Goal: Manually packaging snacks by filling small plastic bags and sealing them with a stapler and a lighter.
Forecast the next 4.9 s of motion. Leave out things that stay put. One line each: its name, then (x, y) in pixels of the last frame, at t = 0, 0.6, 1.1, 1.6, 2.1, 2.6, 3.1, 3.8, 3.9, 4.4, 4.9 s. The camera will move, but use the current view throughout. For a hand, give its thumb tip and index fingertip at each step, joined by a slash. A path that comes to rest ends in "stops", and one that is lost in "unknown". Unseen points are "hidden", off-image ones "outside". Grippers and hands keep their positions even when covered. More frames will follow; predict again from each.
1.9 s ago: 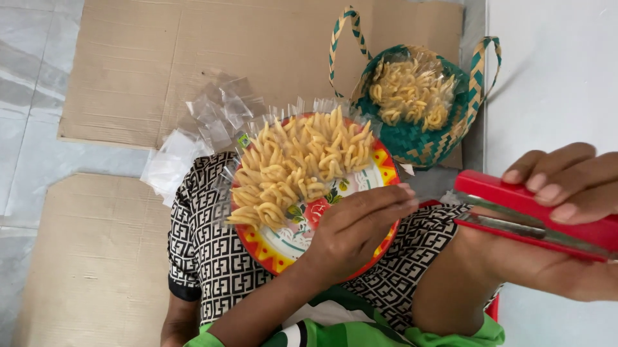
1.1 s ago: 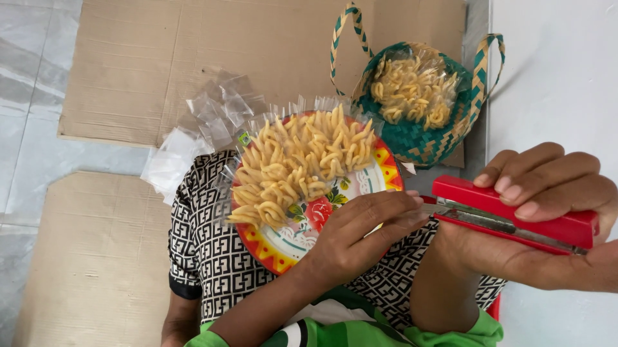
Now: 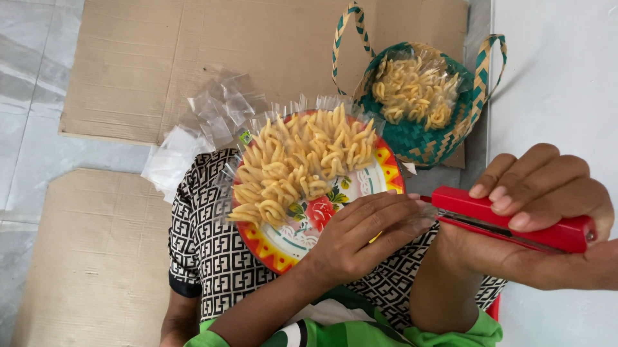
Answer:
red stapler: (512, 221) (477, 223) (470, 223) (465, 226) (483, 209) (490, 206) (495, 202) (485, 215) (477, 217) stops
small clear bag of yellow snacks: (410, 220) (397, 220) (402, 212) (398, 214) (394, 215) (401, 209) (405, 206) (412, 206) (407, 206) (406, 211) (397, 213)
left hand: (412, 239)/(427, 220) (418, 228)/(417, 189) (411, 226)/(416, 192) (410, 221)/(411, 197) (414, 229)/(410, 186) (392, 210)/(386, 195) (403, 221)/(413, 203) (404, 224)/(415, 202) (402, 221)/(411, 203) (401, 227)/(410, 210) (404, 222)/(406, 212)
right hand: outside/(524, 218) (583, 264)/(474, 226) (569, 262)/(467, 227) (556, 264)/(459, 231) (592, 240)/(488, 212) (602, 235)/(497, 208) (614, 229)/(509, 199) (597, 272)/(498, 214) (582, 274)/(483, 219) (582, 266)/(485, 216) (582, 267)/(480, 221)

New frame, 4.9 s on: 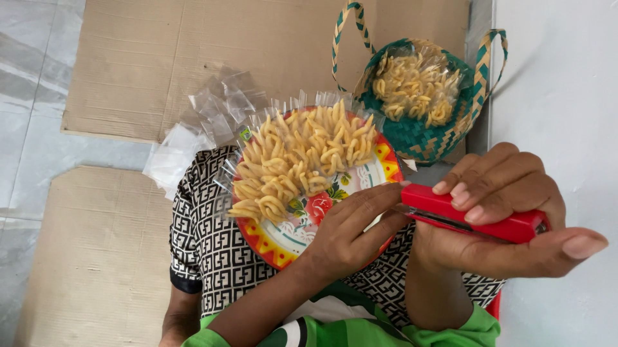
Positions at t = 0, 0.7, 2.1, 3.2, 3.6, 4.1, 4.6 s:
red stapler: (473, 213) (408, 212) (425, 177) (457, 105) (437, 104) (439, 110) (439, 111)
small clear bag of yellow snacks: (396, 209) (355, 214) (366, 189) (420, 101) (408, 104) (416, 113) (417, 114)
left hand: (403, 219)/(404, 208) (370, 220)/(365, 192) (366, 203)/(369, 172) (172, 186)/(163, 177) (173, 190)/(168, 178) stops
right hand: (578, 259)/(478, 216) (458, 217)/(402, 220) (391, 181)/(391, 172) (440, 102)/(440, 99) (428, 107)/(429, 105) (431, 116)/(432, 115) (432, 114)/(434, 115)

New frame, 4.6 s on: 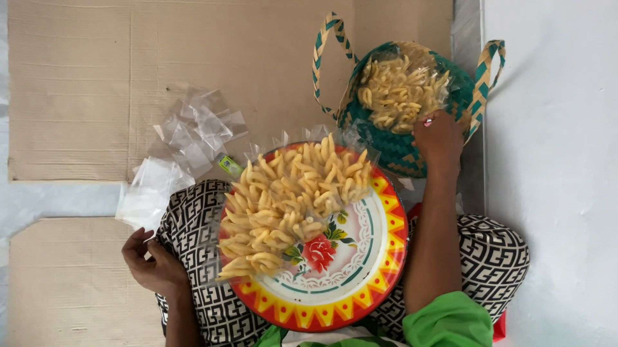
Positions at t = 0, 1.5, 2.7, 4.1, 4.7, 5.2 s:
red stapler: (428, 121) (439, 121) hidden (449, 248) (452, 245) (473, 230)
small clear bag of yellow snacks: (310, 227) (310, 227) (321, 225) (380, 249) (391, 267) (390, 249)
left hand: (151, 247)/(143, 233) (149, 239)/(140, 231) (141, 257)/(125, 248) (362, 273)/(376, 261) (379, 291)/(399, 285) (391, 282)/(411, 266)
right hand: (421, 125)/(422, 126) (426, 122)/(424, 117) (342, 253)/(329, 237) (398, 257)/(419, 251) (398, 249)/(424, 246) (429, 220)/(438, 220)

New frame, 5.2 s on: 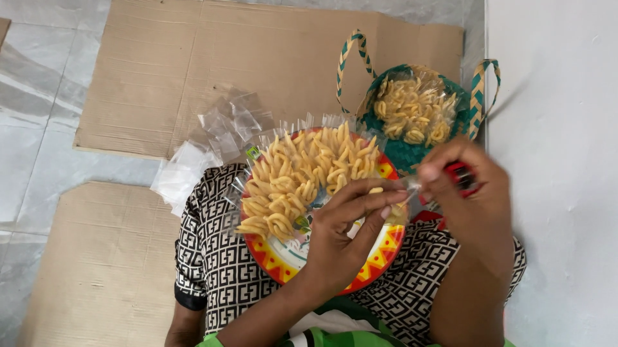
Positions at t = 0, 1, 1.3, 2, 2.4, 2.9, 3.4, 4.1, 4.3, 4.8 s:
red stapler: (458, 179) (509, 226) (508, 228) (484, 219) (452, 215) (456, 214) (456, 214) (448, 216) (453, 201) (471, 185)
small clear bag of yellow snacks: (391, 204) (412, 233) (412, 235) (405, 227) (390, 228) (388, 228) (389, 231) (388, 231) (388, 224) (375, 207)
left hand: (389, 213)/(405, 195) (410, 247)/(411, 239) (412, 246)/(418, 234) (410, 241)/(402, 232) (405, 234)/(399, 184) (401, 226)/(398, 202) (406, 229)/(404, 195) (397, 224)/(397, 207) (406, 224)/(401, 197) (384, 208)/(383, 198)
right hand: (424, 170)/(431, 173) (616, 274)/(536, 224) (615, 274)/(531, 226) (598, 256)/(496, 220) (545, 238)/(457, 217) (554, 240)/(464, 216) (555, 239)/(465, 219) (540, 232)/(446, 225) (546, 207)/(459, 207) (577, 191)/(489, 172)

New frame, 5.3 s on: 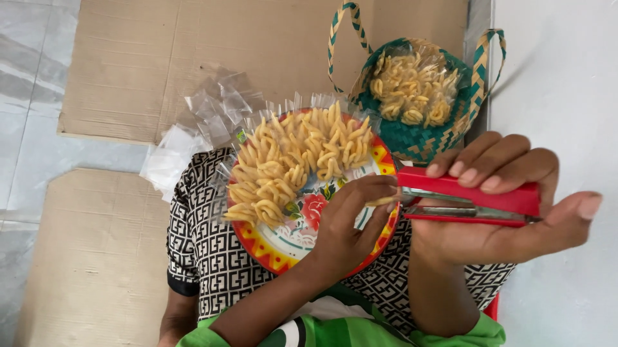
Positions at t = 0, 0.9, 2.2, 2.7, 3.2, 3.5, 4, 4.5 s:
red stapler: (468, 197) (460, 203) (429, 201) (503, 175) (433, 173) (433, 167) (512, 134) (438, 105)
small clear bag of yellow snacks: (385, 200) (387, 207) (373, 207) (372, 189) (368, 181) (369, 179) (433, 112) (405, 100)
left hand: (393, 208)/(392, 191) (395, 213)/(394, 197) (393, 214)/(385, 192) (379, 203)/(382, 183) (373, 193)/(377, 170) (373, 190)/(375, 169) (177, 149)/(171, 132) (170, 197)/(152, 189)
right hand: (593, 218)/(494, 187) (579, 231)/(474, 202) (520, 211)/(435, 203) (599, 171)/(523, 150) (395, 184)/(400, 172) (398, 176)/(399, 169) (477, 114)/(486, 114) (422, 98)/(426, 96)

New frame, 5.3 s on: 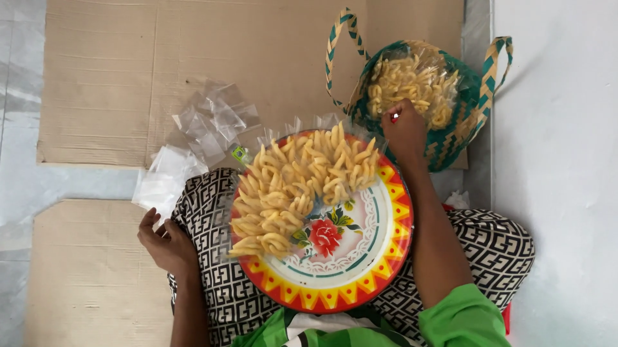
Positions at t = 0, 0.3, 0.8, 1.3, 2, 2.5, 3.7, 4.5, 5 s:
red stapler: (395, 117) (396, 119) (416, 115) (420, 121) (399, 116) (386, 113) (426, 140) (429, 149) hidden
small clear bag of yellow snacks: (384, 109) (381, 110) (364, 120) (364, 120) hidden hidden (381, 116) (380, 118) (388, 114)
right hand: (389, 114)/(392, 114) (390, 114)/(395, 114) (407, 112)/(413, 113) (406, 124)/(403, 119) (363, 128)/(358, 118) (381, 112)/(386, 107) (391, 111)/(396, 103) (387, 120)/(399, 110) (376, 128)/(373, 128)

